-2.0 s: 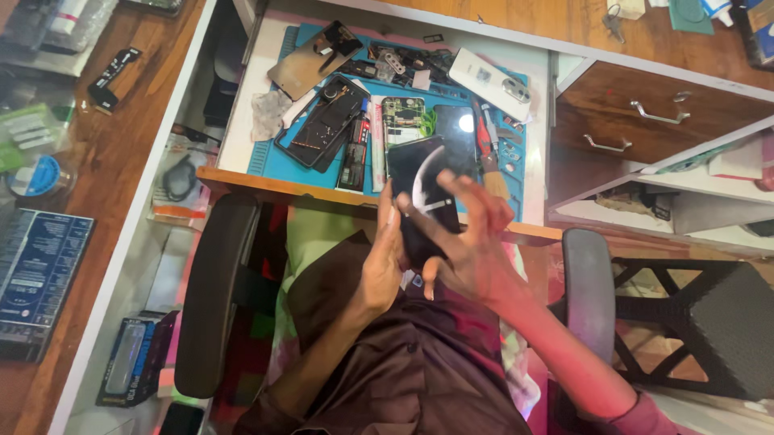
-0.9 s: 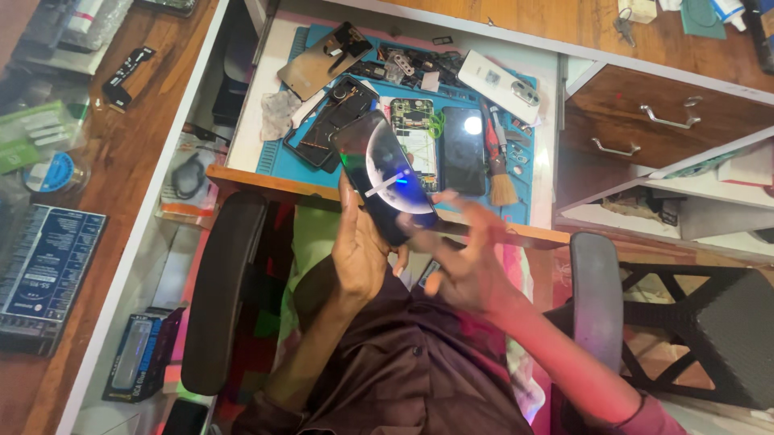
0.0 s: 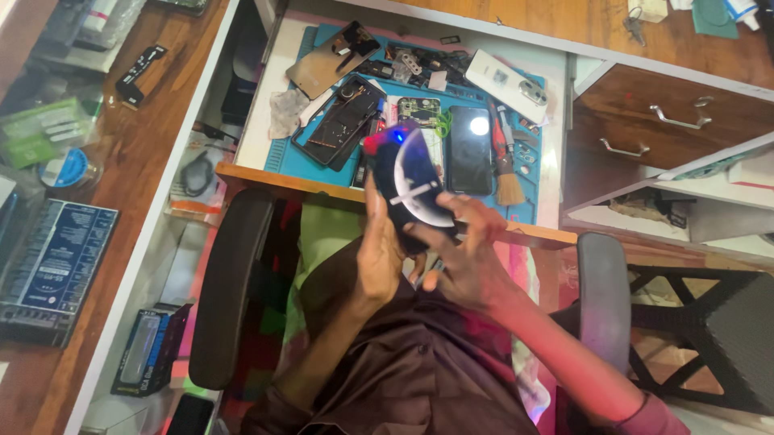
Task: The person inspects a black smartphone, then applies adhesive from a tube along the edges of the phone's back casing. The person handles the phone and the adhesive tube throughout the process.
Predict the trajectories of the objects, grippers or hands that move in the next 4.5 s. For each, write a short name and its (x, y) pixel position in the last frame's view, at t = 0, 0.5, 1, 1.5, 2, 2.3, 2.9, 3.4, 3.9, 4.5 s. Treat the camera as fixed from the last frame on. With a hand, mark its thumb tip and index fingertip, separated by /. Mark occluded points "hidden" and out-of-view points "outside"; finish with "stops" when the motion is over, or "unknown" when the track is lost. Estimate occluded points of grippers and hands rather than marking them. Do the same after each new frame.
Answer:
black smartphone: (409, 187) (442, 206) (465, 222) (442, 206) (426, 201) (432, 204) (441, 206) (447, 213) (446, 214) (442, 207)
left hand: (372, 196)/(376, 157) (407, 220)/(411, 182) (431, 228)/(441, 189) (402, 217)/(410, 172) (395, 211)/(392, 172) (402, 214)/(403, 171) (403, 213)/(409, 171) (402, 217)/(421, 173) (402, 216)/(422, 171) (392, 203)/(423, 166)
right hand: (411, 275)/(411, 227) (456, 241)/(453, 185) (479, 210)/(479, 165) (506, 207)/(500, 160) (461, 234)/(469, 186) (463, 229)/(482, 169) (468, 239)/(477, 183) (495, 217)/(501, 169) (480, 237)/(476, 194) (460, 257)/(459, 198)

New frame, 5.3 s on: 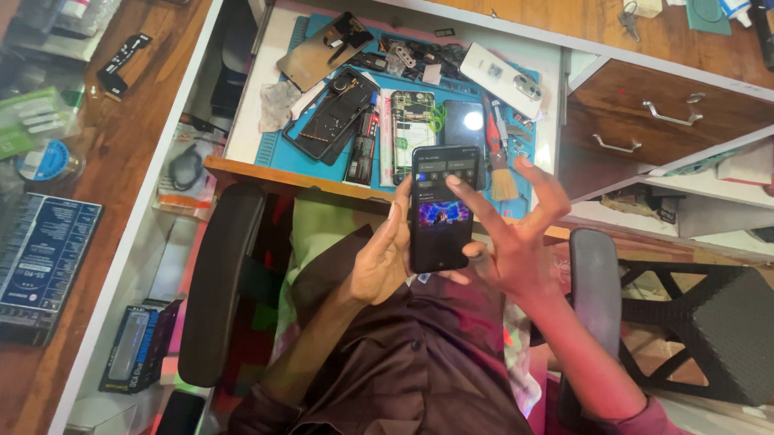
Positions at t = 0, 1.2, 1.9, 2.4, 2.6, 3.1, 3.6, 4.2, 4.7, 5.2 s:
black smartphone: (443, 209) (427, 201) (446, 214) (431, 213) (429, 213) (426, 212) (435, 211) (441, 219) stops
left hand: (389, 203)/(421, 169) (376, 192)/(411, 155) (409, 213)/(430, 171) (412, 212)/(412, 166) (434, 228)/(415, 168) (454, 251)/(408, 165) (469, 259)/(396, 165) (472, 240)/(433, 164) (470, 231)/(441, 171) (463, 219)/(432, 170)
right hand: (461, 243)/(458, 186) (435, 268)/(465, 156) (426, 239)/(437, 173) (491, 194)/(474, 147) (462, 214)/(465, 164) (457, 223)/(444, 180) (471, 214)/(446, 190) (485, 221)/(452, 191) (479, 223)/(460, 194) (471, 224)/(448, 203)

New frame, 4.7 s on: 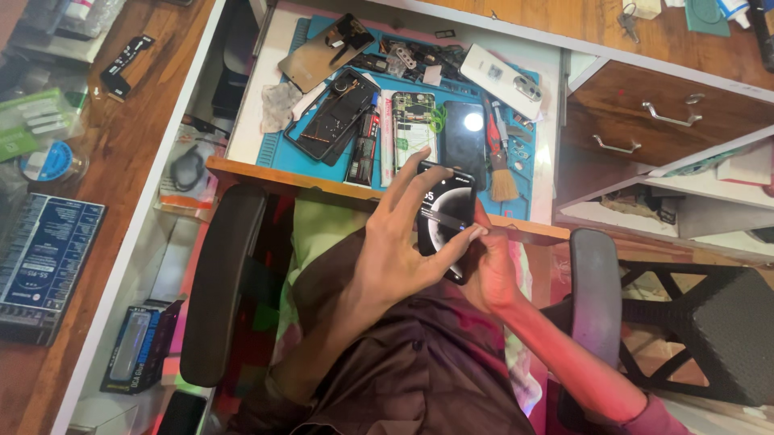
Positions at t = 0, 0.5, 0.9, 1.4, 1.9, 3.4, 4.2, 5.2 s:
black smartphone: (445, 221) (443, 222) (444, 224) (430, 197) (347, 199) (344, 177) (391, 197) (452, 214)
black and red glue tube: (365, 150) (365, 150) (365, 150) (365, 150) (365, 150) (372, 141) hidden (405, 135)
left hand: (473, 231)/(445, 172) (466, 220)/(436, 170) (464, 226)/(424, 142) (444, 217)/(399, 161) (357, 195)/(307, 154) (374, 209)/(295, 151) (417, 232)/(326, 172) (459, 216)/(415, 173)
right hand: (481, 224)/(462, 195) (473, 225)/(450, 204) (464, 230)/(460, 180) (447, 219)/(444, 165) (407, 152)/(380, 122) (353, 134)/(365, 123) (355, 89)/(375, 70) outside

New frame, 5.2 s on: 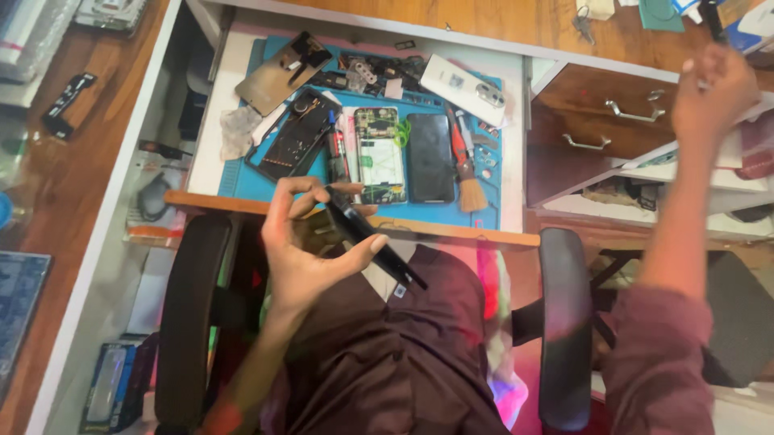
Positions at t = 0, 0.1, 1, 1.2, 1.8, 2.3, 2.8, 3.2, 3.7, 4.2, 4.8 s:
black smartphone: (369, 238) (371, 233) (366, 224) (364, 229) (349, 234) (354, 244) (345, 237) (352, 197) (351, 209) (321, 206) (340, 199)
blue and white B-7000 adhesive tube: (687, 8) (687, 8) (687, 15) (617, 75) (498, 144) (477, 117) (452, 114) (421, 211) (427, 216) (442, 177) (430, 206)
left hand: (377, 239)/(326, 199) (377, 232)/(325, 194) (373, 219)/(327, 184) (366, 223)/(318, 187) (357, 229)/(307, 197) (365, 241)/(319, 205) (359, 236)/(307, 200) (371, 233)/(309, 161) (382, 276)/(300, 185) (373, 257)/(282, 174) (366, 226)/(317, 148)
right hand: (691, 70)/(707, 44) (714, 27)/(727, 17) outside (700, 14)/(657, 30) (526, 100)/(502, 93) (445, 101)/(441, 90) (421, 124)/(422, 95) (388, 266)/(370, 188) (389, 274)/(371, 193) (423, 157)/(442, 110) (419, 201)/(428, 148)

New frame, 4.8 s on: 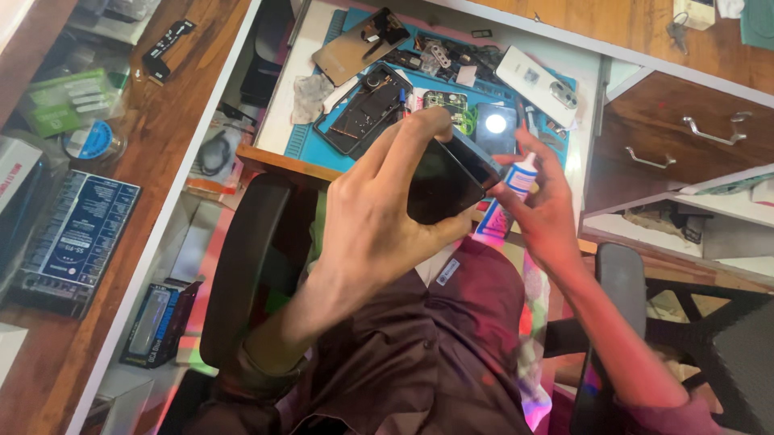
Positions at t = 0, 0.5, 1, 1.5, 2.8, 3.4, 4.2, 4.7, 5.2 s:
black smartphone: (450, 175) (442, 167) (447, 173) (439, 185) (424, 176) stops
blue and white B-7000 adhesive tube: (507, 201) (566, 233) (576, 262) (590, 299) (558, 317) (567, 318) (565, 323) (567, 325) (573, 325)
left hand: (465, 206)/(445, 121) (473, 194)/(426, 113) (499, 197)/(406, 138) (411, 209)/(426, 139) (488, 189)/(380, 190) stops
right hand: (495, 194)/(512, 143) (558, 253)/(565, 183) unknown

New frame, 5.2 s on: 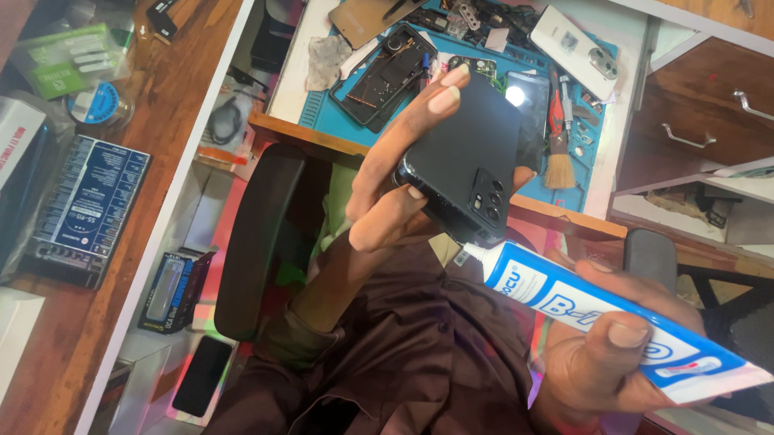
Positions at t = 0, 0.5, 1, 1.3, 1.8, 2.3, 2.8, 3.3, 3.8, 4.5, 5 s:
black smartphone: (463, 155) (463, 154) (464, 153) (463, 154) (462, 155) (471, 160) (452, 104) (462, 135) (459, 149) stops
blue and white B-7000 adhesive tube: (611, 319) (616, 320) (621, 322) (621, 323) (622, 325) (623, 323) (561, 188) (508, 173) (504, 159) (492, 171) (489, 174)
left hand: (526, 171)/(412, 165) (528, 169)/(413, 165) (534, 169)/(411, 166) (531, 162)/(409, 160) (516, 170)/(413, 151) (517, 193)/(429, 120) (484, 141)/(419, 71) (460, 163)/(450, 83) (463, 163)/(450, 87) (457, 166)/(454, 89) (457, 172)/(452, 95)
right hand: (629, 320)/(646, 287) (636, 321)/(635, 289) (643, 318)/(651, 286) (643, 321)/(638, 291) (642, 321)/(638, 293) (643, 324)/(651, 290) (576, 186)/(594, 143) (500, 158)/(505, 136) (497, 146)/(499, 125) (482, 153)/(498, 136) (480, 158)/(494, 140)

